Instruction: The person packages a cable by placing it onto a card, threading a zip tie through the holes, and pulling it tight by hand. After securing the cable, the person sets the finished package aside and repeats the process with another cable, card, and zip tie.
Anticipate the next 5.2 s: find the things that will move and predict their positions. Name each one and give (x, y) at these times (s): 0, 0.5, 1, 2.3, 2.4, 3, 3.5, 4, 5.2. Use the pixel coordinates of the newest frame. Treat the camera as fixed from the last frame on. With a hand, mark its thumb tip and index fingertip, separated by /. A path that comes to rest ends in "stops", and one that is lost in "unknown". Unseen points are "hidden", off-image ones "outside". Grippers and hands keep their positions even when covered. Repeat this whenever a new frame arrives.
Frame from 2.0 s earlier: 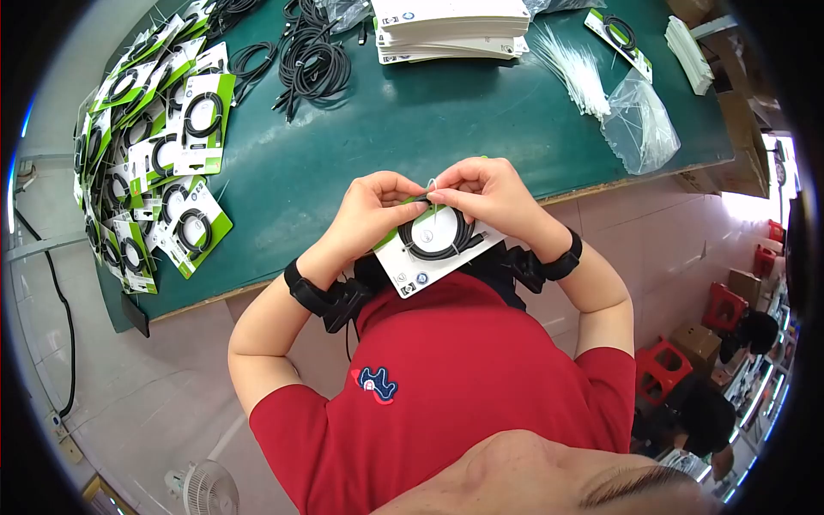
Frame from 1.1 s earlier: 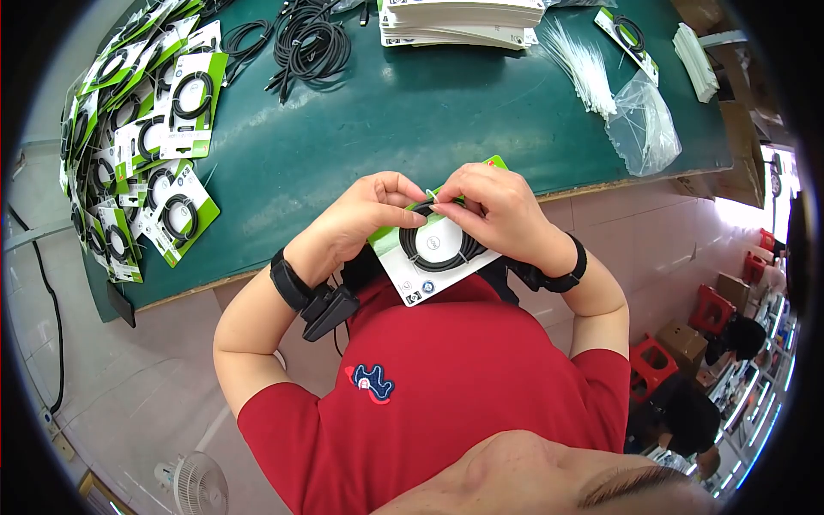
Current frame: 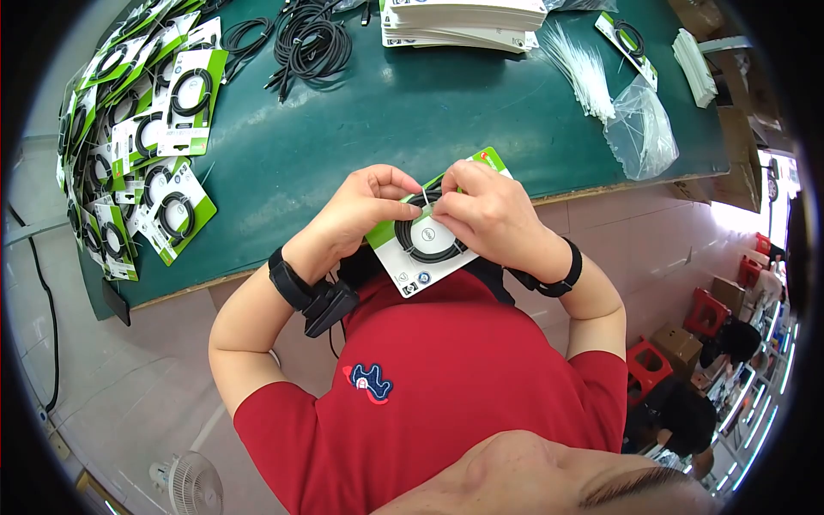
green and white packaging card: (436, 227) (459, 183) (477, 191) (426, 177) (425, 180) (421, 179) (417, 174) (417, 174) (421, 160)
coiled black cable: (430, 228) (433, 197) (451, 203) (425, 182) (424, 186) (423, 185) (421, 182) (422, 183) (422, 169)
white zip tie: (426, 200) (406, 170) (423, 172) hidden hidden hidden hidden hidden hidden
left hand: (416, 216)/(418, 193) (405, 188)/(400, 163) (420, 189)/(414, 160) (398, 172)/(374, 125) (392, 167)/(392, 126) (402, 173)/(401, 157) (405, 218)/(409, 202) (409, 217)/(408, 201) (383, 177)/(357, 140)
right hand: (444, 215)/(447, 210) (510, 157)/(490, 137) (459, 196)/(449, 157) (435, 164)/(431, 143) (431, 169)/(427, 148) (432, 164)/(426, 148) (454, 213)/(450, 197) (448, 218)/(445, 202) (446, 212)/(446, 194)

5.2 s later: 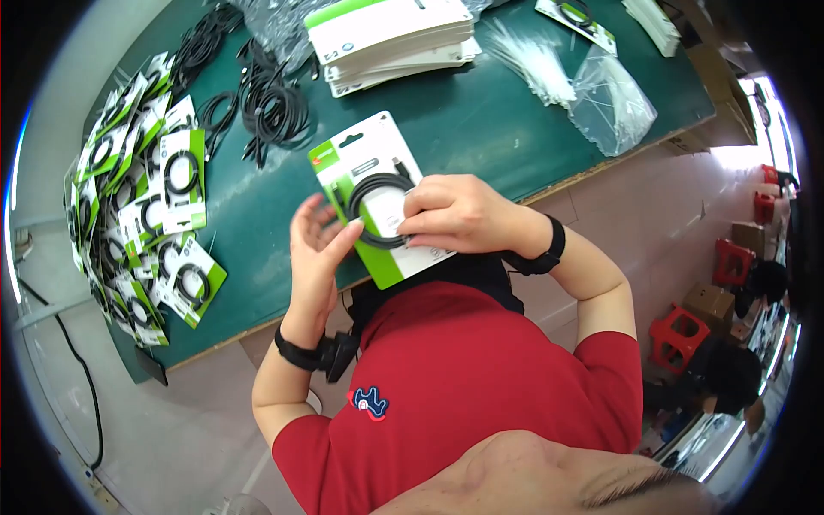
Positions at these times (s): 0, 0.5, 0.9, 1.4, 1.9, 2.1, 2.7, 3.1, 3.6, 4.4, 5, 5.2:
green and white packaging card: (380, 202) (377, 210) (375, 206) (455, 283) (446, 282) (442, 285) (435, 322) (436, 322) (427, 316) (437, 314) (424, 288) (347, 178)
coiled black cable: (382, 210) (381, 225) (383, 227) hidden hidden hidden hidden hidden hidden hidden hidden (375, 204)
white zip tie: hidden (335, 228) (339, 237) (418, 250) (404, 259) (404, 260) hidden hidden hidden hidden hidden hidden
white zip tie: hidden hidden (542, 85) (438, 215) (417, 234) (417, 239) (423, 192) (422, 195) (418, 201) (418, 196) (399, 206) (396, 229)
left hand: (353, 224)/(326, 194) (387, 251)/(389, 231) (391, 255)/(393, 232) (424, 289)/(436, 260) (422, 287)/(429, 262) (416, 287)/(423, 262) (413, 301)/(422, 291) (413, 299)/(429, 290) (423, 297)/(425, 272) (421, 287)/(427, 264) (411, 269)/(412, 247) (378, 234)/(369, 209)
right hand: (414, 243)/(409, 228) (510, 115)/(507, 97) (546, 98)/(545, 90) (456, 208)/(456, 203) (426, 241)/(419, 234) (424, 250)/(418, 246) (420, 206)/(420, 206) (419, 212)/(421, 211) (416, 217)/(418, 217) (418, 218)/(423, 223) (433, 183)/(432, 178) (450, 178)/(452, 159)

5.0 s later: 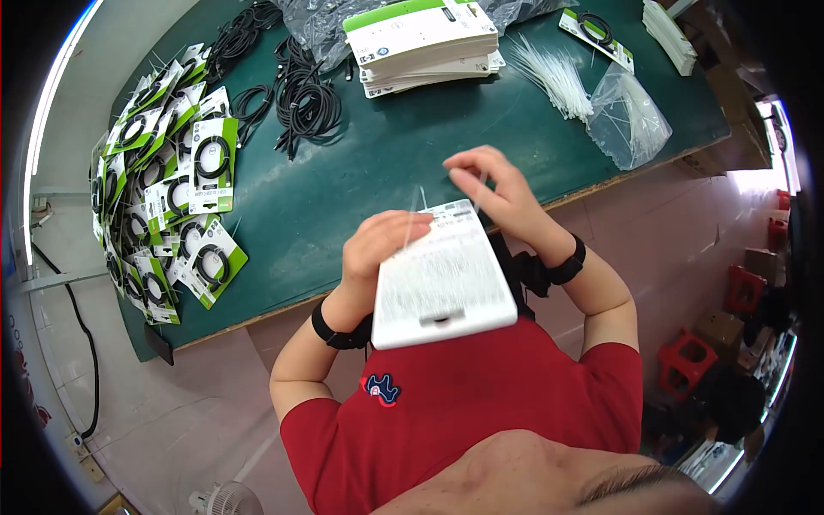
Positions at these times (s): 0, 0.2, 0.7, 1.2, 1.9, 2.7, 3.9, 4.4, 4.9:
green and white packaging card: (442, 278) (377, 171) (386, 163) (359, 155) (411, 180) (382, 183) stops
coiled black cable: hidden (401, 196) (402, 187) (381, 179) (409, 199) (394, 189) stops
white zip tie: hidden hidden hidden hidden (378, 166) (370, 206) stops
white zip tie: (424, 200) (419, 222) (416, 229) (407, 221) (422, 217) (417, 209) stops
left hand: (430, 260)/(433, 238) (401, 225)/(395, 201) (406, 221)/(398, 193) (385, 209)/(376, 189) (404, 221)/(396, 197) (402, 211)/(405, 206) stops
right hand: (455, 181)/(455, 177) (472, 175)/(474, 157) (418, 208)/(419, 197) (429, 249)/(429, 242) (430, 235)/(419, 225) (428, 208)/(428, 204) (422, 211)/(422, 207) (423, 206)/(423, 203) (425, 212)/(424, 210)

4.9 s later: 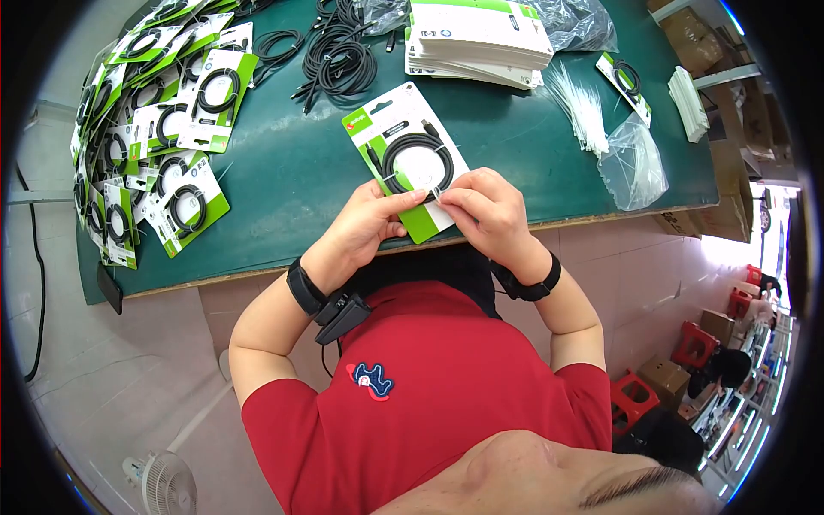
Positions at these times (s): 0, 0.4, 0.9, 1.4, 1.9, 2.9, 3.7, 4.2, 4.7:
green and white packaging card: (407, 161) (408, 151) (417, 162) (431, 176) (415, 159) (405, 158) (413, 167) (406, 159) (422, 159)
left hand: (423, 189)/(425, 185) (418, 190)/(418, 178) (422, 196)/(426, 186) (419, 204)/(434, 187) (407, 195)/(423, 177) (421, 196)/(422, 176) (429, 203)/(426, 187) (425, 193)/(422, 180) (421, 195)/(429, 185)
right hand: (448, 201)/(450, 197) (466, 190)/(467, 171) (463, 208)/(456, 188) (460, 207)/(458, 196) (459, 219)/(453, 194) (504, 188)/(508, 170) (458, 213)/(455, 201) (465, 204)/(457, 189) (453, 221)/(446, 198)

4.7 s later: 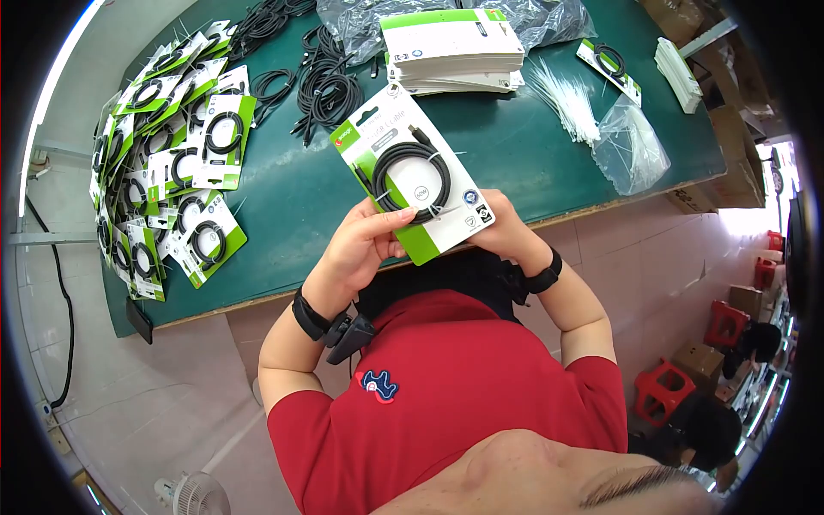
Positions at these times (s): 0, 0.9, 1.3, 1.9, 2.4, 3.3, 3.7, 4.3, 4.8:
green and white packaging card: (411, 175) (339, 171) (92, 129) (147, 93) stops
coiled black cable: (411, 182) (342, 180) (91, 124) (146, 91) stops
white zip tie: (382, 196) (312, 190) hidden hidden hidden hidden hidden hidden hidden
white zip tie: (434, 210) (358, 209) hidden hidden hidden hidden hidden hidden hidden
coiled black cable: hidden hidden (333, 100) (333, 100) (343, 109) (394, 173) (409, 173) (418, 161) (438, 183)
left hand: (408, 208)/(417, 198) (339, 209)/(336, 191) (100, 138)/(103, 133) (290, 106)/(292, 99) (353, 138)/(349, 121) (351, 169)/(368, 178) (368, 167)/(390, 176) (391, 170)/(387, 134) (410, 198)/(411, 159)
right hand: (448, 229)/(437, 208) (458, 207)/(459, 202) (469, 198)/(471, 195) (471, 200)/(472, 198) (473, 203)/(474, 198) (455, 202)/(448, 190) (435, 184)/(430, 146) (447, 156)/(423, 152) (463, 177)/(447, 127)

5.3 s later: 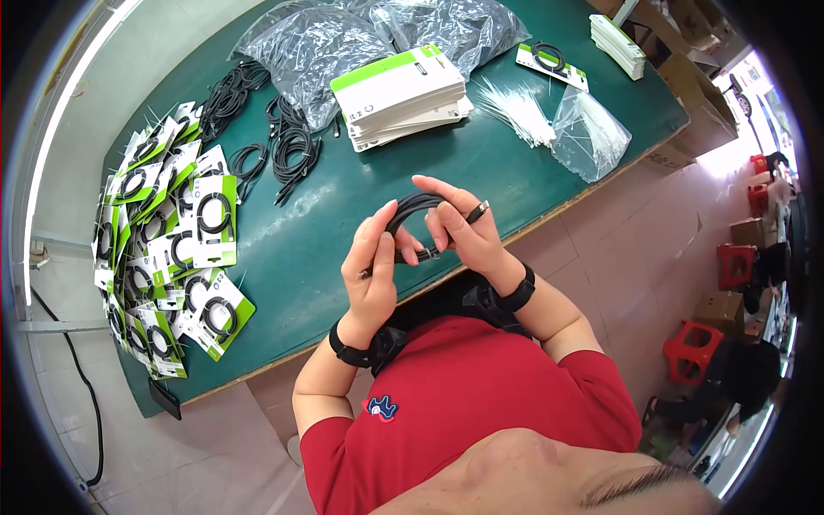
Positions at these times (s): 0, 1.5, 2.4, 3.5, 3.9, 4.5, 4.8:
coiled black cable: (416, 227) (411, 219) (407, 218) (413, 246) (424, 279) (494, 182) (523, 156)
green and white packaging card: (397, 82) (397, 82) (397, 82) (397, 82) (397, 82) (396, 80) (393, 106)
left hand: (387, 243)/(390, 204) (373, 194)/(397, 180) (368, 194)/(390, 190) (391, 211)/(413, 211) (440, 243)/(452, 255) (401, 110)/(405, 82) (387, 136)/(398, 110)
right hand: (443, 210)/(413, 179) (430, 177)/(401, 189) (428, 173)/(424, 217) (448, 250)/(435, 233) (469, 293)/(470, 289) (504, 220)/(506, 207) (523, 199)/(528, 186)

